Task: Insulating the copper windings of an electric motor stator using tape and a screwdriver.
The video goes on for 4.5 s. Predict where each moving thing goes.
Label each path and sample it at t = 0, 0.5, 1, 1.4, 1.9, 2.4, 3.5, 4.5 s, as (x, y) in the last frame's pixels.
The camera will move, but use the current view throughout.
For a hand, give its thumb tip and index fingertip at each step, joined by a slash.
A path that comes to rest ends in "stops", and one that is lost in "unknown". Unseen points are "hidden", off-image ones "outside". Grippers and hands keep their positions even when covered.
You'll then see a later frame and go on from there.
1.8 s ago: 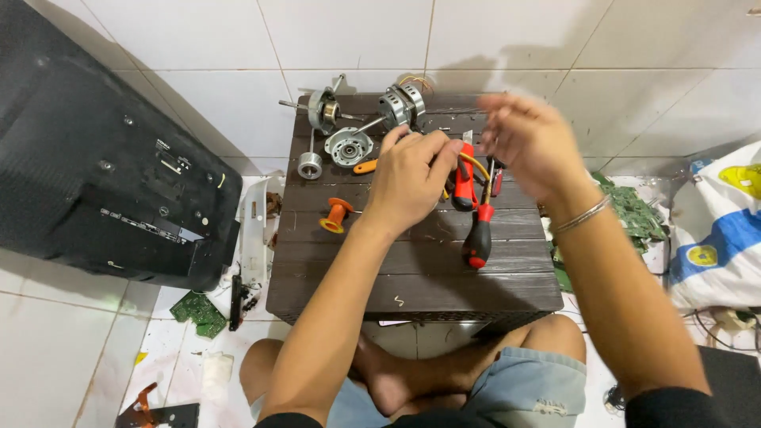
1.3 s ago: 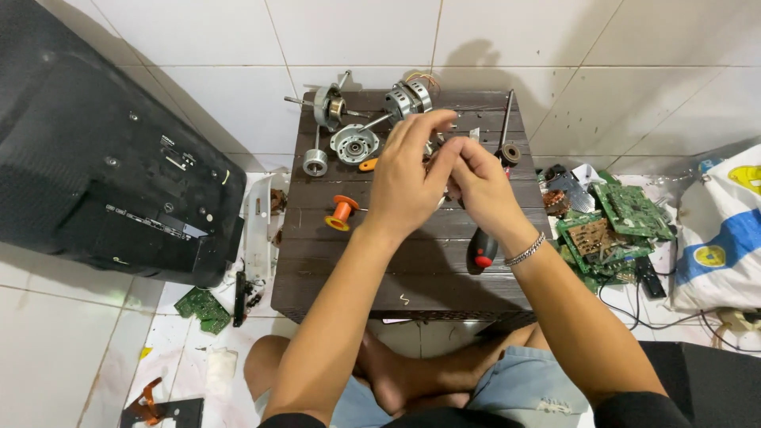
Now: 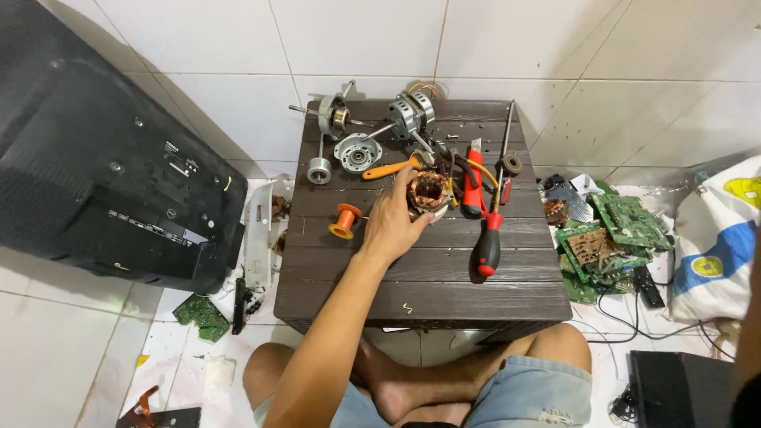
thin copper wire: (461, 159) (458, 160) (468, 173) (452, 170) (474, 156) (471, 178) (468, 183) (419, 191)
left hand: (429, 218)/(410, 167) (460, 161)/(451, 187) (471, 155)/(463, 174) (391, 215)/(402, 206) (404, 209)/(394, 201) (413, 217)/(394, 176) (463, 190)/(465, 183) (380, 185)/(381, 172)

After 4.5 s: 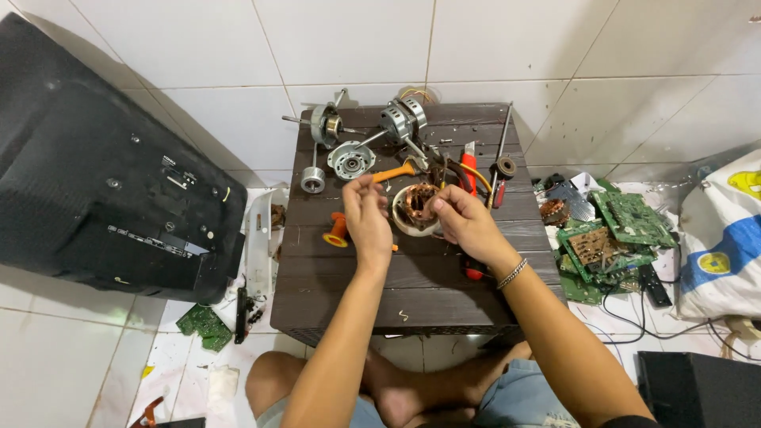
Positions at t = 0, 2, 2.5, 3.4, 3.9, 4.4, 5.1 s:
thin copper wire: (410, 196) hidden (427, 112) (437, 237) (446, 173) (448, 180) (418, 200)
left hand: (372, 192)/(372, 179) (443, 223)/(420, 185) (422, 114)/(429, 124) (436, 228)/(431, 208) (435, 222)/(434, 211) (402, 190)/(412, 196) (384, 155)/(402, 167)
right hand: (438, 198)/(432, 206) outside (542, 99)/(547, 76) (456, 232)/(460, 277) (490, 101)/(474, 142) (493, 174)/(487, 180) (426, 217)/(424, 216)

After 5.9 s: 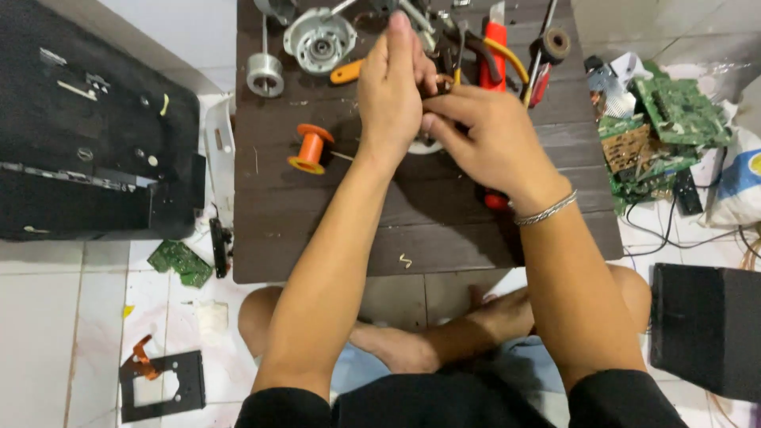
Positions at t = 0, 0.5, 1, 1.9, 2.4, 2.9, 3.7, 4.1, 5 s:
thin copper wire: (426, 105) (446, 117) (456, 101) (476, 68) (475, 29) (431, 48) (449, 73) (453, 99) (458, 106)
left hand: (391, 25)/(418, 66) (386, 54)/(403, 83) (421, 49)/(437, 86) (465, 63)/(478, 75) (465, 40)/(451, 55) (432, 20)/(469, 21) (374, 21)/(406, 75) (358, 28)/(391, 64) (361, 11)/(403, 52)
right hand: (436, 123)/(427, 112) (465, 125)/(463, 117) (470, 89)/(482, 93) (469, 109)/(478, 77) (487, 26)/(478, 19) (440, 67)/(419, 51) (474, 91)/(473, 80) (482, 124)/(472, 122) (477, 128)/(472, 130)

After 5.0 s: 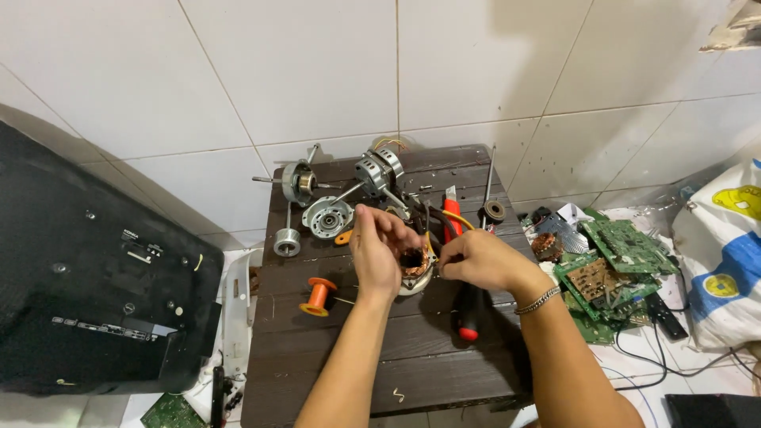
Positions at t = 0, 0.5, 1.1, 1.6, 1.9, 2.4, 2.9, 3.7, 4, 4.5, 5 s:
thin copper wire: (428, 259) (431, 222) (420, 212) (397, 229) (394, 233) (394, 234) (392, 238) (422, 224) (419, 223) (404, 228) (415, 229)
left hand: (355, 206)/(384, 228) (416, 212)/(433, 239) (376, 202)/(390, 241) (382, 206)/(415, 210) (379, 207)/(413, 207) (380, 207)/(412, 202) (374, 209)/(396, 188) (410, 214)/(434, 239) (382, 213)/(403, 254) (389, 208)/(421, 210) (359, 208)/(396, 227)
right hand: (447, 273)/(444, 274) (444, 227)/(438, 221) (451, 210)/(444, 207) (406, 240)/(397, 229) (401, 251)/(398, 233) (399, 260)/(395, 231) (399, 250)/(398, 216) (433, 226)/(430, 221) (443, 221)/(440, 215) (411, 236)/(401, 229) (454, 235)/(447, 231)

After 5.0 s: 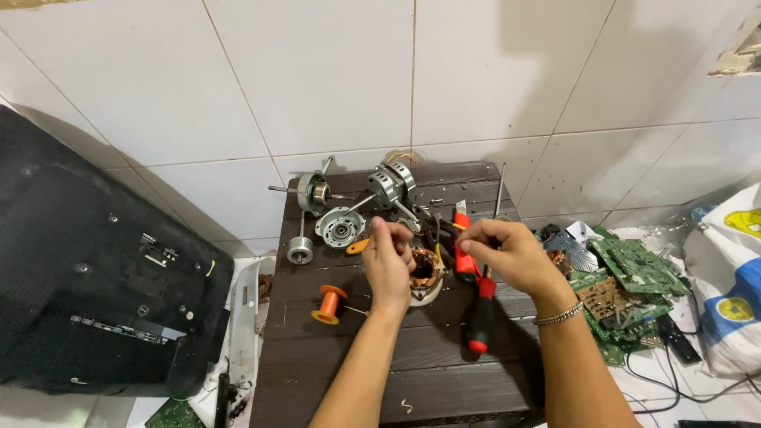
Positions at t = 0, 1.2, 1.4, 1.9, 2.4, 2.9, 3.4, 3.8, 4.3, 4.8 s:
thin copper wire: (428, 243) (426, 249) (431, 250) (447, 246) (433, 231) (409, 251) (410, 257) (404, 260) (440, 238) (420, 242)
left hand: (374, 220)/(409, 240) (353, 220)/(382, 248) (361, 219)/(393, 243) (436, 236)/(439, 281) (430, 231)/(435, 225) (387, 220)/(421, 212) (395, 221)/(427, 216) (363, 221)/(387, 254) (418, 229)/(435, 269) (414, 225)/(428, 227)
right hand: (466, 249)/(459, 245) (462, 254)/(460, 251) (469, 257)/(467, 256) (452, 250)/(448, 252) (439, 235)/(433, 231) (420, 254)/(412, 244) (415, 270)/(414, 263) (422, 273)/(419, 267) (453, 239)/(452, 234) (421, 249)/(413, 243)

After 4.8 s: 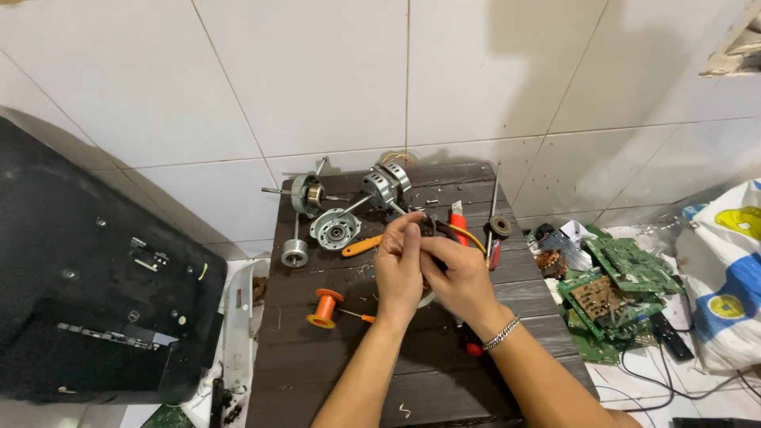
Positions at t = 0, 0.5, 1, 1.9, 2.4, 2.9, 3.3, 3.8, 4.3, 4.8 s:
thin copper wire: (419, 241) (406, 245) (421, 258) (426, 231) (419, 252) (429, 239) (432, 228) (410, 240) (427, 246) (425, 232)
left hand: (413, 224)/(427, 227) (383, 221)/(420, 213) (360, 220)/(385, 252) (415, 228)/(417, 239) (357, 220)/(385, 250) (415, 227)/(429, 268) (387, 225)/(401, 257) (388, 223)/(429, 243) (353, 217)/(377, 246) (411, 227)/(421, 262)
right hand: (420, 249)/(411, 243) (413, 272)/(404, 246) (442, 269)/(435, 259) (435, 236)/(431, 232) (444, 259)/(438, 254) (438, 238)/(439, 233) (455, 226)/(459, 218) (428, 261)/(419, 248) (460, 248)/(461, 245) (437, 240)/(436, 230)

